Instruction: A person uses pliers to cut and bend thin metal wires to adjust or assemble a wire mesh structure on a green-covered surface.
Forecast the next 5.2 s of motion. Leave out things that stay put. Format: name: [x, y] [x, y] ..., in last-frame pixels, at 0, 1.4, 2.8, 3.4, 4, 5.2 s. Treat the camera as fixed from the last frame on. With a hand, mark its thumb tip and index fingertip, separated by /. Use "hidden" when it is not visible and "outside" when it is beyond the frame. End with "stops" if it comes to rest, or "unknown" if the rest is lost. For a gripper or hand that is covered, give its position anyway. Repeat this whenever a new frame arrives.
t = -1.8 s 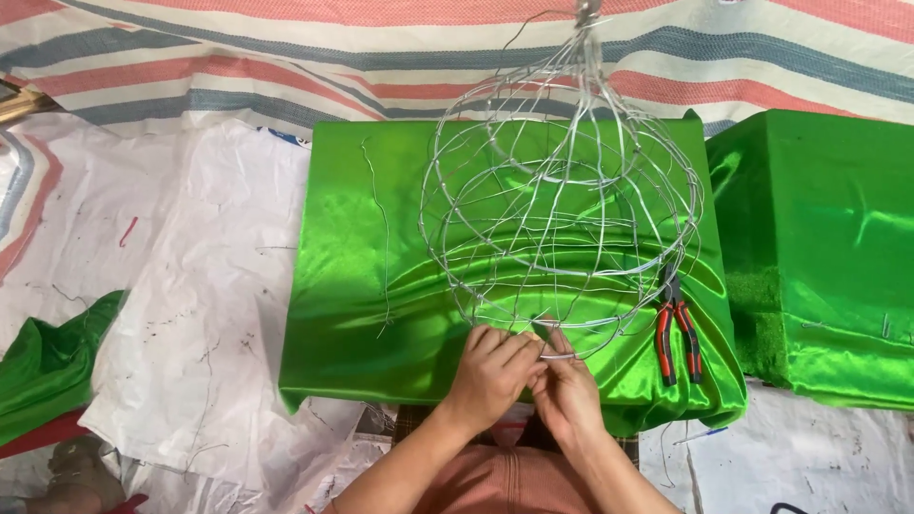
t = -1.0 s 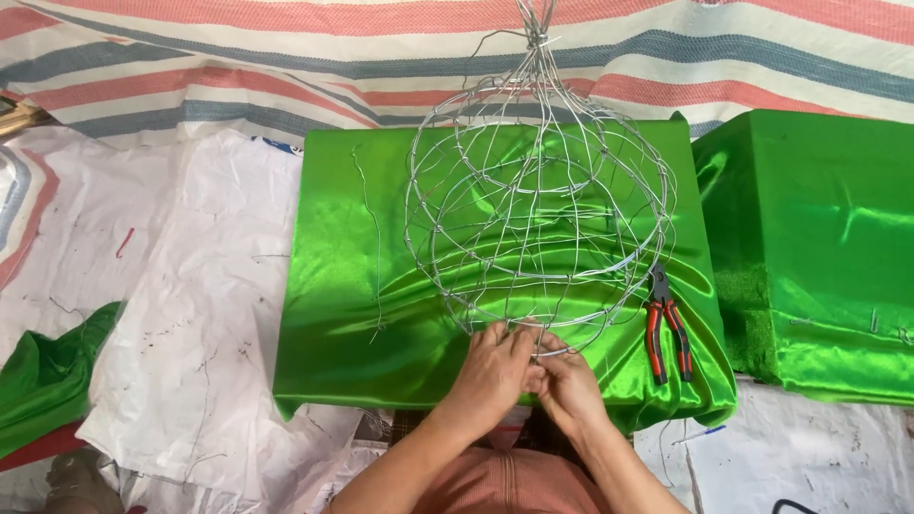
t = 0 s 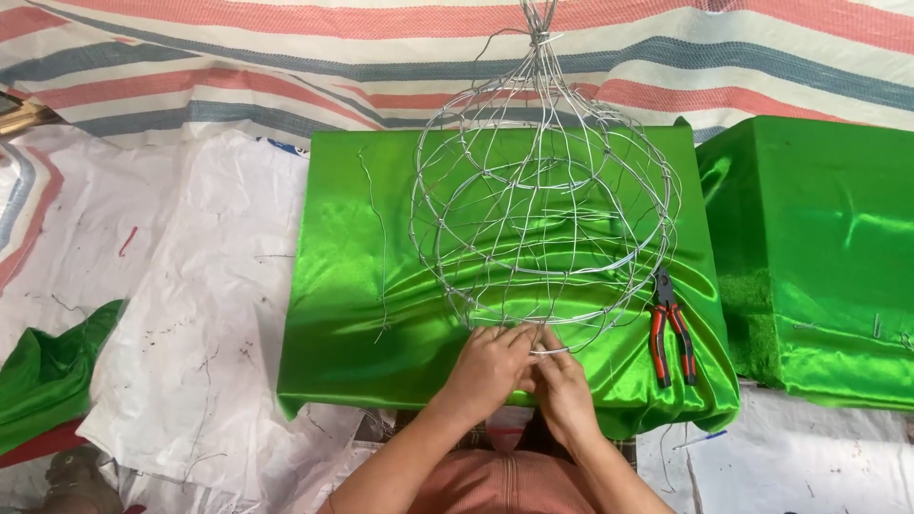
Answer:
wire mesh lantern frame: [544, 207] [535, 201] [539, 190] [526, 190] [556, 195] [566, 193]
left hand: [535, 380]/[541, 331] [531, 344]/[531, 343] [532, 335]/[522, 342] [537, 334]/[528, 332] [544, 349]/[552, 313] [543, 346]/[553, 334]
right hand: [536, 354]/[542, 325] [544, 335]/[528, 329] [552, 331]/[534, 301] [525, 358]/[537, 342] [585, 339]/[559, 353] [540, 353]/[559, 378]

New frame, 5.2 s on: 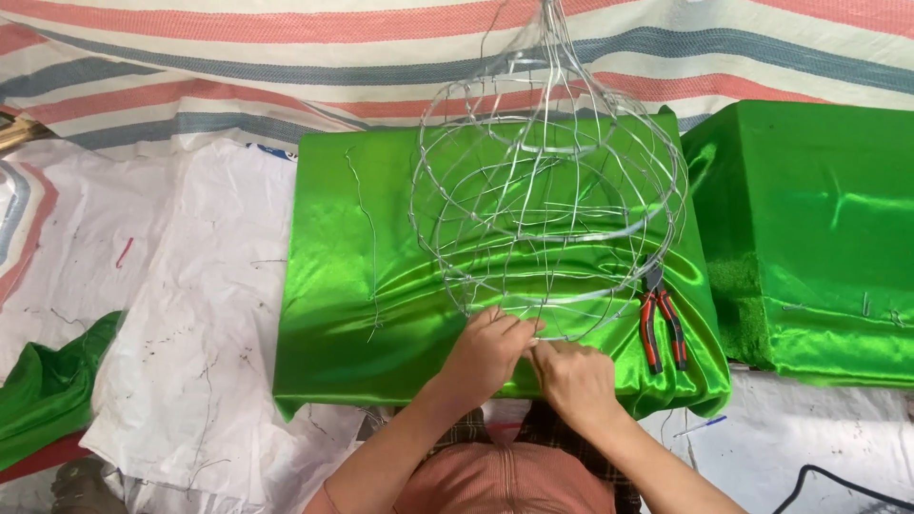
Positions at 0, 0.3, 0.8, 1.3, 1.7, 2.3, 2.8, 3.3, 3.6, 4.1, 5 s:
wire mesh lantern frame: [548, 186] [535, 175] [523, 168] [517, 168] [524, 177] [522, 177] [524, 173] [526, 177] [524, 177] [522, 180] [523, 187]
red and black pliers: [657, 306] [657, 306] [657, 306] [657, 306] [657, 306] [655, 302] [671, 362] [529, 391] [526, 387] [530, 391] [529, 393]
left hand: [531, 339]/[540, 326] [545, 329]/[541, 320] [540, 322]/[538, 314] [538, 321]/[519, 338] [530, 326]/[536, 311] [522, 322]/[530, 302] [522, 323]/[533, 286] [522, 321]/[532, 285] [519, 320]/[529, 286] [520, 325]/[530, 296] [514, 349]/[530, 306]
right hand: [530, 345]/[550, 370] [538, 326]/[543, 320] [549, 337]/[530, 328] [533, 298]/[514, 313] [527, 338]/[528, 340] [640, 329]/[656, 330] [649, 408]/[655, 397] [550, 461]/[551, 432] [546, 453]/[539, 422] [550, 438]/[543, 421] [554, 453]/[524, 412]

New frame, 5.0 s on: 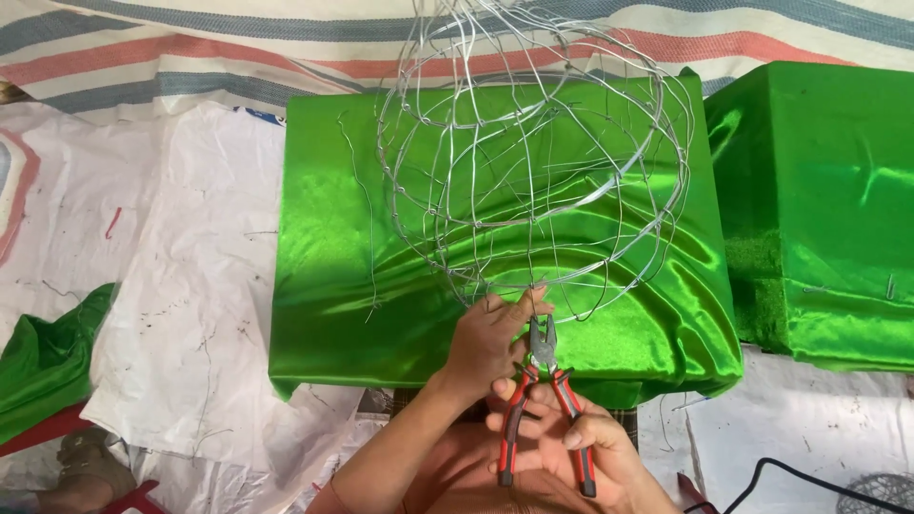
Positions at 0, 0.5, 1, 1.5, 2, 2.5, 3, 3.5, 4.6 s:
wire mesh lantern frame: [534, 157] [535, 161] [544, 167] [552, 175] [560, 190] stops
red and black pliers: [543, 388] [548, 395] [558, 396] [565, 407] [586, 414] [576, 418] [546, 399] [540, 387] [546, 394]
left hand: [521, 331]/[540, 289] [523, 340]/[548, 300] [535, 330]/[551, 305] [546, 333]/[548, 314] [521, 395]/[521, 372] [508, 420]/[516, 413] [540, 381]/[548, 373] [527, 360]/[524, 331] [538, 356]/[536, 326]
right hand: [565, 445]/[534, 402] [567, 440]/[548, 411] [581, 432]/[543, 400] [586, 449]/[546, 407] [571, 474]/[555, 454] [572, 487]/[549, 463] [576, 458]/[531, 414] [566, 438]/[520, 407] [555, 438]/[533, 412]

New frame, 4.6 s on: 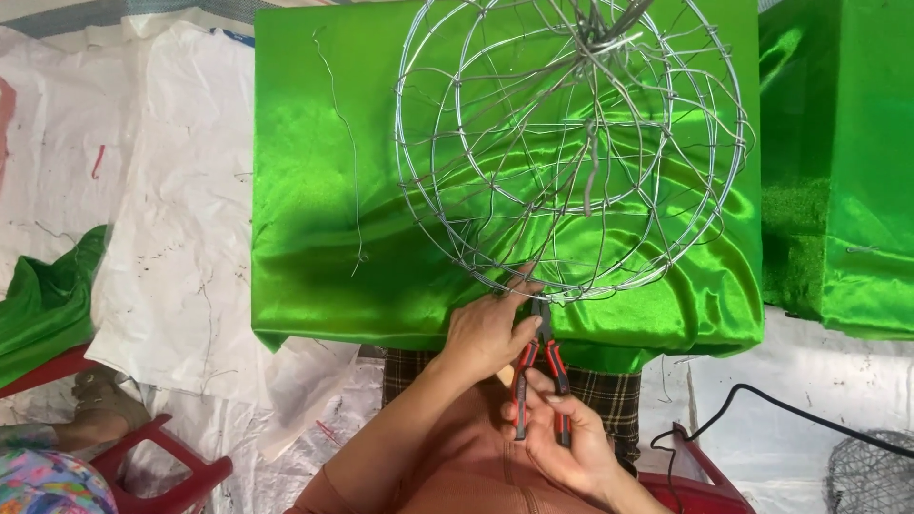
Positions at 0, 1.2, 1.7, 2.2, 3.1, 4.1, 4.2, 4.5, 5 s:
wire mesh lantern frame: [570, 131] [576, 132] [586, 117] [570, 99] [575, 104] [566, 97] [559, 100] [561, 72] [542, 43]
red and black pliers: [543, 360] [578, 356] [596, 355] [609, 296] [625, 305] stops
left hand: [537, 317]/[537, 284] [522, 337]/[507, 301] [517, 296]/[522, 281] [484, 265]/[494, 267] [489, 275]/[507, 279] [551, 293]/[542, 250] [557, 290]/[538, 274] [560, 267]/[542, 266] [547, 241]/[538, 235]
right hand: [550, 402]/[529, 375] [609, 413]/[592, 355] [619, 406]/[602, 357] [613, 344]/[622, 299] [523, 255]/[503, 278] [539, 256]/[528, 266] [539, 263]/[528, 268] [535, 284]/[540, 272] [532, 227]/[539, 233]

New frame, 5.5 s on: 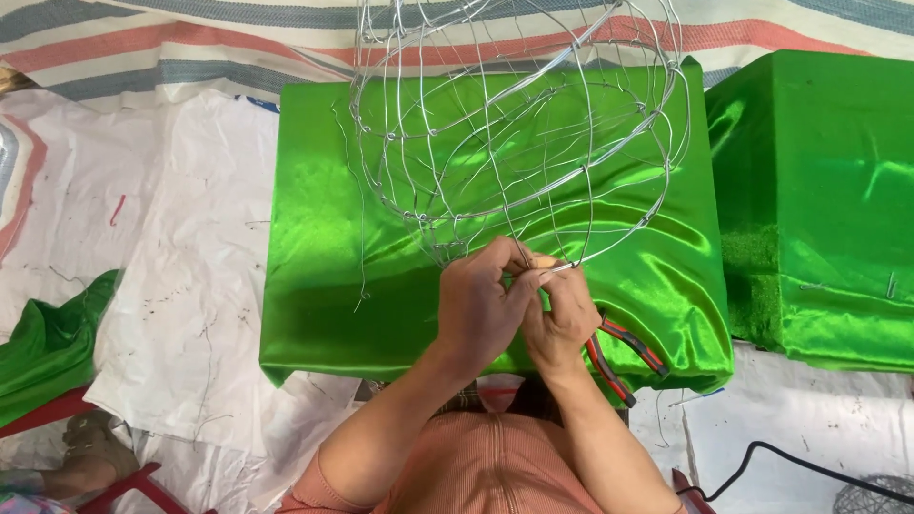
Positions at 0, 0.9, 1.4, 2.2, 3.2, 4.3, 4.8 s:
wire mesh lantern frame: [517, 117] [533, 141] [544, 155] [565, 177] [573, 181] [536, 175] [513, 165]
red and black pliers: [608, 340] [608, 340] [608, 340] [608, 340] [608, 340] [590, 313] [600, 310]
left hand: [545, 269]/[530, 269] [555, 303]/[538, 300] [551, 329]/[532, 324] [501, 345]/[500, 329] [448, 298]/[422, 266] [429, 213]/[418, 207] [416, 207]/[404, 201]
right hand: [533, 269]/[530, 277] [549, 278]/[579, 285] [534, 334]/[524, 294] [536, 328]/[525, 309] [534, 352]/[537, 337] [616, 339]/[617, 318] [632, 335]/[635, 313]

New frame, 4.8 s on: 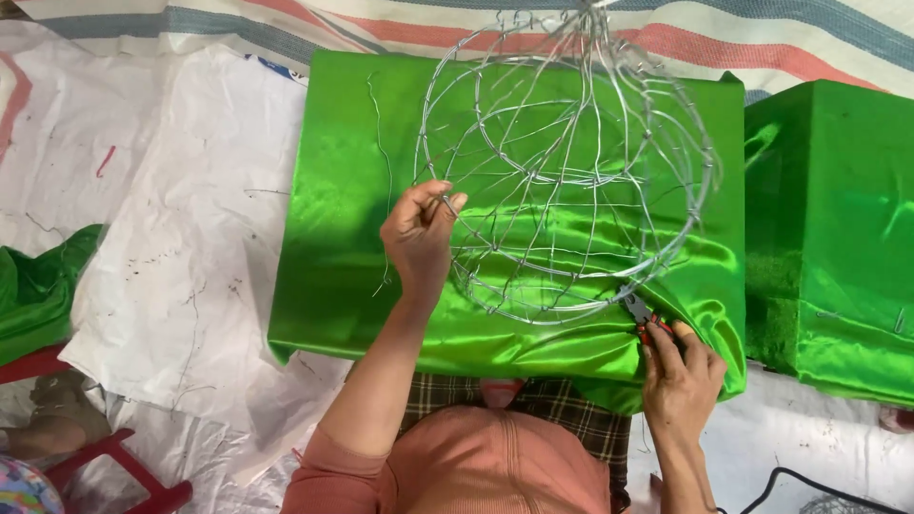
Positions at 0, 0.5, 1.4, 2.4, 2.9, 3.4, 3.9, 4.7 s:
red and black pliers: [647, 323] [663, 378] stops
left hand: [458, 197]/[448, 189] [461, 318]/[436, 294] [526, 314]/[497, 297] [460, 327]/[451, 295] [474, 301]/[476, 289] [485, 337]/[481, 305] [462, 316]/[464, 296] [550, 284]/[546, 264]
right hand: [648, 346]/[654, 325] [567, 374]/[566, 353] [562, 285]/[584, 242] [585, 302]/[599, 272] [577, 293]/[593, 262] [582, 317]/[600, 284] [642, 328]/[642, 315] [567, 289]/[575, 274]

